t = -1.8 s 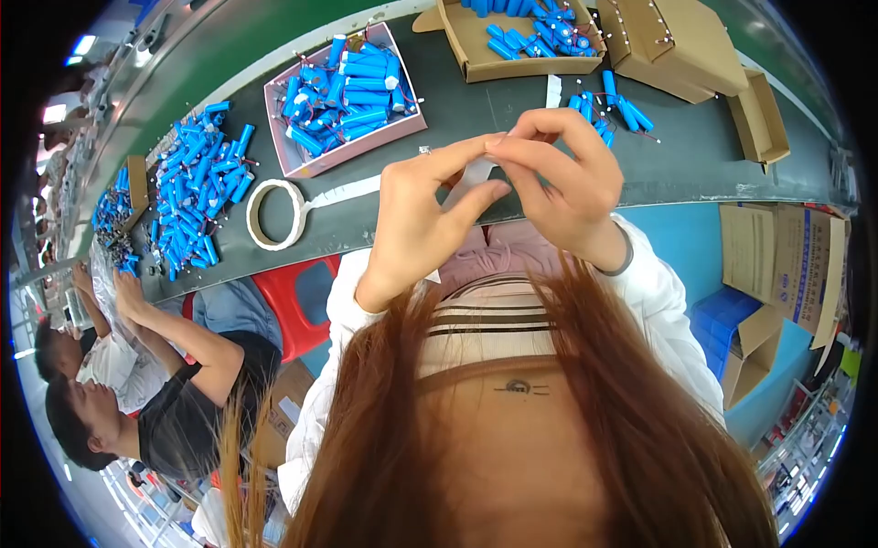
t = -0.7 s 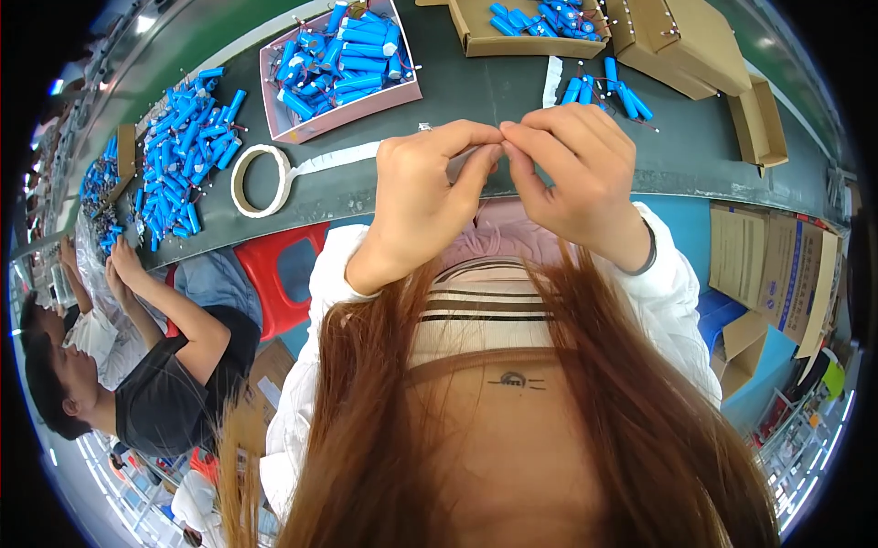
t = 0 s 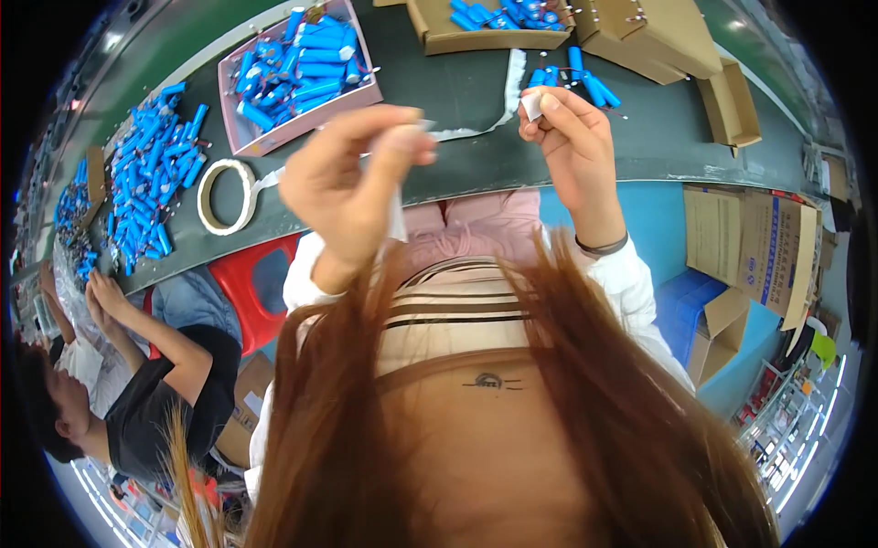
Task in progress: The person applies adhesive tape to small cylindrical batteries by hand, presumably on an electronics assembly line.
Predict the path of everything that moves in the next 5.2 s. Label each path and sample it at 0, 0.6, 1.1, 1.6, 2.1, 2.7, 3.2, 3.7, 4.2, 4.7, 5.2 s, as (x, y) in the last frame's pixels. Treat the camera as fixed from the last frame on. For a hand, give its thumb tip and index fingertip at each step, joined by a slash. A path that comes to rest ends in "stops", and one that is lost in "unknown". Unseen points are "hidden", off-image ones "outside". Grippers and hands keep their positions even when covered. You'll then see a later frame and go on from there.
white tape strip: (395, 208) (421, 170) (470, 173) (496, 180) (498, 184) (451, 165) (427, 192) (412, 186) (418, 209) (426, 217) (438, 230)
small white tape piece: (534, 103) (618, 97) (667, 98) (652, 57) (644, 37) (516, 94) (552, 152) (503, 165) (506, 173) (502, 171) (498, 163)
blue cylindrical battery with wires: hidden (567, 123) (590, 113) (607, 96) (611, 103) (511, 145) (498, 163) (474, 164) stops
left hand: (421, 134)/(411, 115) (452, 136)/(437, 99) (510, 144)/(506, 113) (544, 158)/(542, 129) (550, 159)/(543, 124) (507, 159)/(456, 102) (497, 179)/(447, 147) (461, 175)/(423, 171) (458, 193)/(443, 193) (468, 203)/(450, 205) (467, 180)/(470, 215)
right hand: (550, 103)/(526, 92) (557, 133)/(609, 81) (609, 118)/(675, 104) (628, 65)/(651, 57) (622, 60)/(644, 34) (517, 109)/(514, 84) (552, 158)/(539, 124) (513, 169)/(520, 91) (515, 173)/(520, 101) (511, 172)/(518, 111) (501, 175)/(505, 121)

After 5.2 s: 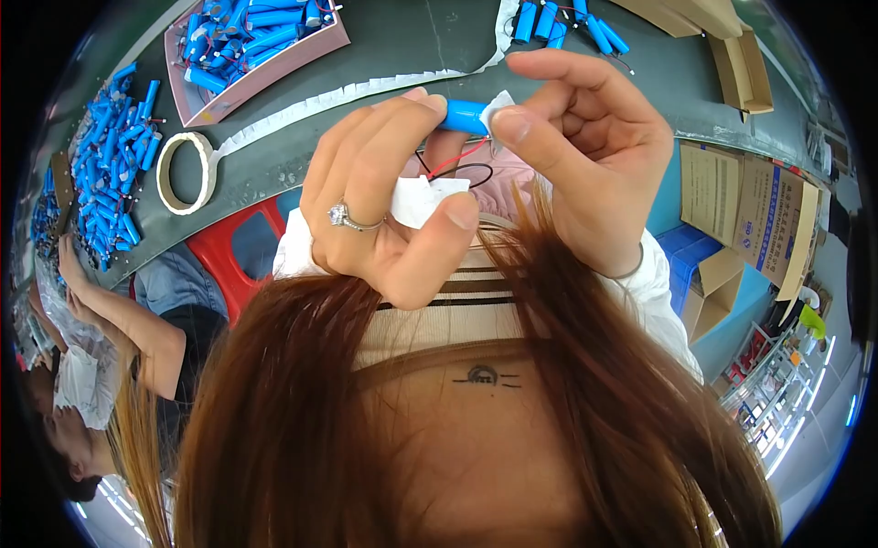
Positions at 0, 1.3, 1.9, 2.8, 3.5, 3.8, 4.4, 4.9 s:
white tape strip: (420, 200) (359, 166) (365, 158) (248, 203) (260, 192) (331, 134) (407, 100) (443, 91)
small white tape piece: (497, 110) (426, 109) (440, 96) outside hidden hidden hidden hidden
blue cylindrical battery with wires: (465, 116) (414, 113) (420, 106) (325, 28) outside hidden hidden hidden
left hand: (456, 131)/(463, 186) (421, 118)/(322, 115) (430, 113)/(342, 100) (270, 147)/(195, 151) (256, 148)/(222, 100) (364, 112)/(332, 37) (457, 82)/(444, 66) (473, 89)/(470, 86)
right hand: (501, 125)/(506, 56) (441, 113)/(413, 72) (429, 108)/(422, 66) (312, 2)/(301, 1) outside (350, 73)/(320, 32) (498, 73)/(495, 10) (507, 81)/(490, 56)

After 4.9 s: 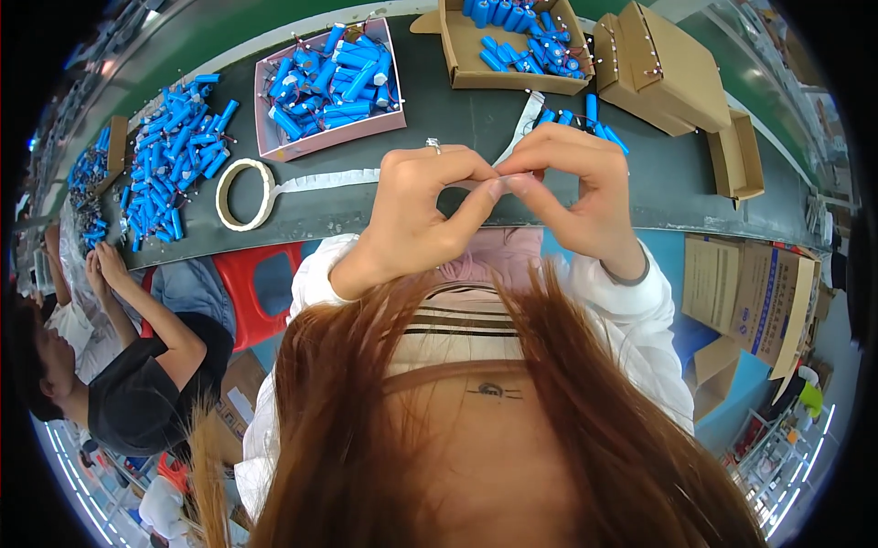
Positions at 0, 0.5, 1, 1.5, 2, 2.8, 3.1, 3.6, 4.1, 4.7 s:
white tape strip: (473, 185) (457, 194) (440, 203) (424, 212) (451, 231) (475, 211) (452, 210) (437, 209) (431, 228) (429, 227)
small white tape piece: hidden hidden hidden (627, 119) (599, 123) (526, 137) (545, 151) (543, 197) (507, 220) (496, 222)
blue cylindrical battery with wires: (566, 144) (566, 144) (566, 144) (566, 144) (547, 152) (505, 170) (486, 170) (480, 198) (472, 216) (468, 221)
left hand: (494, 187)/(492, 183) (485, 194)/(489, 186) (490, 197)/(485, 203) (444, 158)/(448, 151) (488, 188)/(491, 181) (509, 197)/(495, 160) (487, 193)/(475, 166) (480, 221)/(449, 183) (474, 229)/(444, 203) (475, 232)/(443, 208)
right hand: (519, 183)/(509, 164) (515, 187)/(513, 181) (506, 187)/(504, 191) (597, 158)/(634, 123) (566, 140)/(605, 101) (508, 187)/(533, 127) (542, 189)/(553, 139) (553, 201)/(535, 176) (518, 219)/(541, 107) (509, 226)/(516, 128)

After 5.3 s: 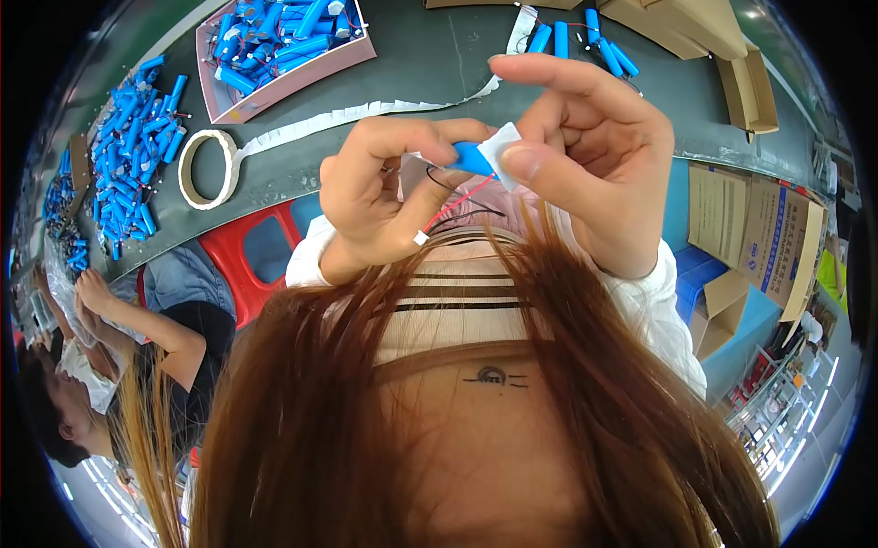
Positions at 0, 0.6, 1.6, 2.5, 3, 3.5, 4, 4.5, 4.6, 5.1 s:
white tape strip: (413, 175) (421, 157) (417, 152) (398, 145) (390, 152) (340, 173) (301, 186) (380, 158) (408, 147) (481, 105)
small white tape piece: (499, 153) (475, 146) (493, 124) (444, 88) (441, 101) (340, 79) hidden hidden hidden hidden
blue cylindrical battery with wires: (473, 159) (460, 159) (466, 144) (438, 111) (433, 122) (356, 108) outside hidden hidden hidden
left hand: (455, 164)/(430, 144) (472, 178)/(439, 142) (471, 174)/(440, 120) (451, 138)/(407, 101) (443, 144)/(397, 104) (381, 138)/(333, 102) (293, 138)/(274, 100) (412, 143)/(369, 57) (435, 153)/(384, 42) (486, 112)/(483, 75)
right hand: (514, 159)/(494, 71) (490, 147)/(479, 105) (492, 155)/(465, 120) (468, 86)/(429, 73) (442, 85)/(407, 93) (327, 67)/(323, 100) outside (401, 108)/(355, 61) (431, 110)/(378, 53) (521, 102)/(536, 66)

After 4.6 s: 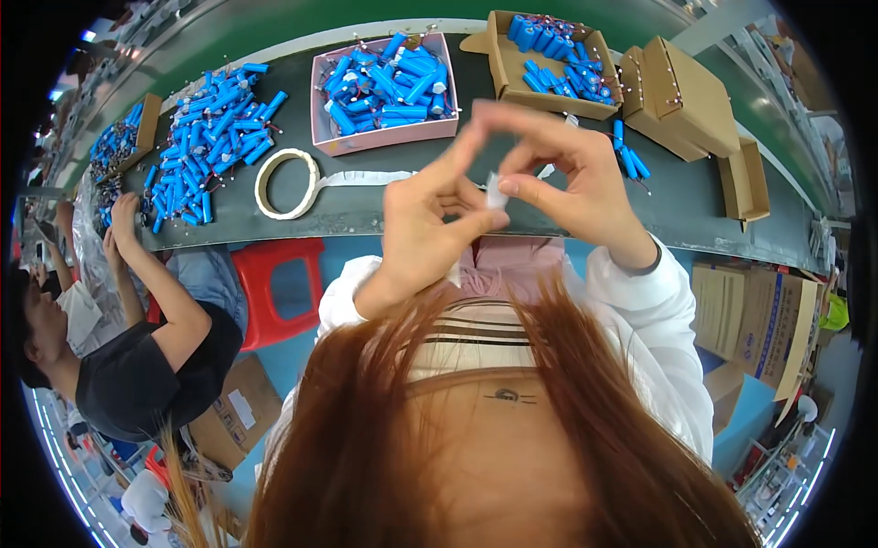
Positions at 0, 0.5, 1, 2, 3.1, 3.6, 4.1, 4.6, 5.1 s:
white tape strip: (486, 208) (536, 189) (565, 195) (536, 189) (533, 212) (522, 190) (491, 151) (477, 169) (480, 168)
small white tape piece: hidden hidden hidden hidden hidden hidden (636, 169) (637, 152) (647, 143)
left hand: (499, 219)/(481, 129) (538, 195)/(539, 168) (561, 193)/(559, 192) (555, 200)/(554, 191) (553, 206)/(553, 207) (546, 194)/(541, 194) (503, 134)/(501, 118) (494, 168)/(490, 142) (491, 167)/(490, 142)
right hand: (508, 185)/(484, 138) (563, 191)/(579, 166) (589, 208)/(604, 189) (552, 203)/(566, 207) (556, 205)/(554, 207) (551, 188)/(551, 193) (632, 177)/(632, 171) (636, 157)/(648, 140) (627, 175)/(664, 140)

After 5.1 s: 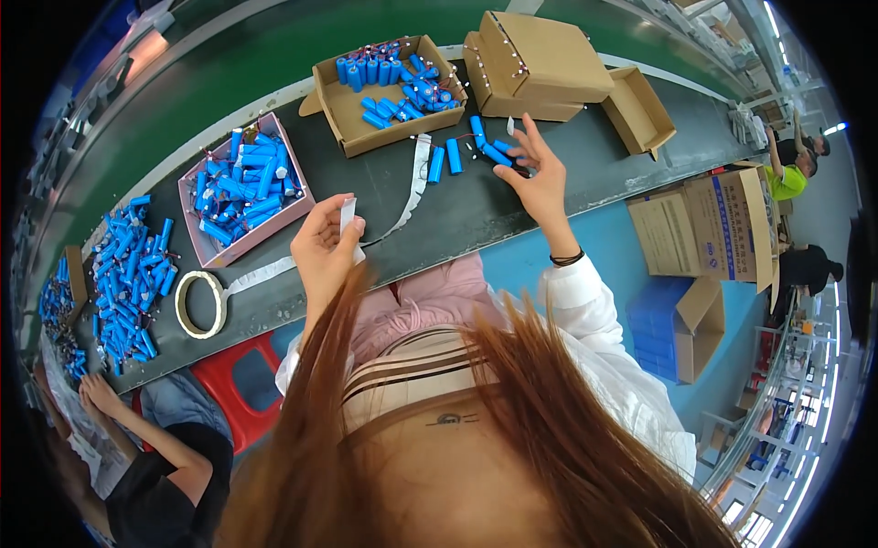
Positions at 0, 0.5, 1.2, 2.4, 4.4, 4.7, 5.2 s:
white tape strip: (350, 227) (332, 223) (389, 225) (337, 281) (324, 302) (321, 316) hidden
small white tape piece: (510, 126) (530, 131) (414, 213) (439, 254) (404, 290) (397, 298) (410, 235)
blue cylindrical battery with wires: (497, 155) (509, 164) (438, 253) (383, 248) (390, 279) (383, 288) (377, 233)
left hand: (359, 223)/(350, 199) (346, 211)/(334, 185) (420, 238)/(404, 192) (392, 257)/(321, 248) (390, 282)/(327, 291) (368, 293)/(320, 309) (380, 219)/(381, 222)
right hand: (503, 166)/(527, 115) (515, 171)/(560, 123) (454, 250)/(460, 147) (429, 259)/(440, 253) (414, 289)/(387, 203) (408, 293)/(376, 215) (415, 239)/(392, 191)

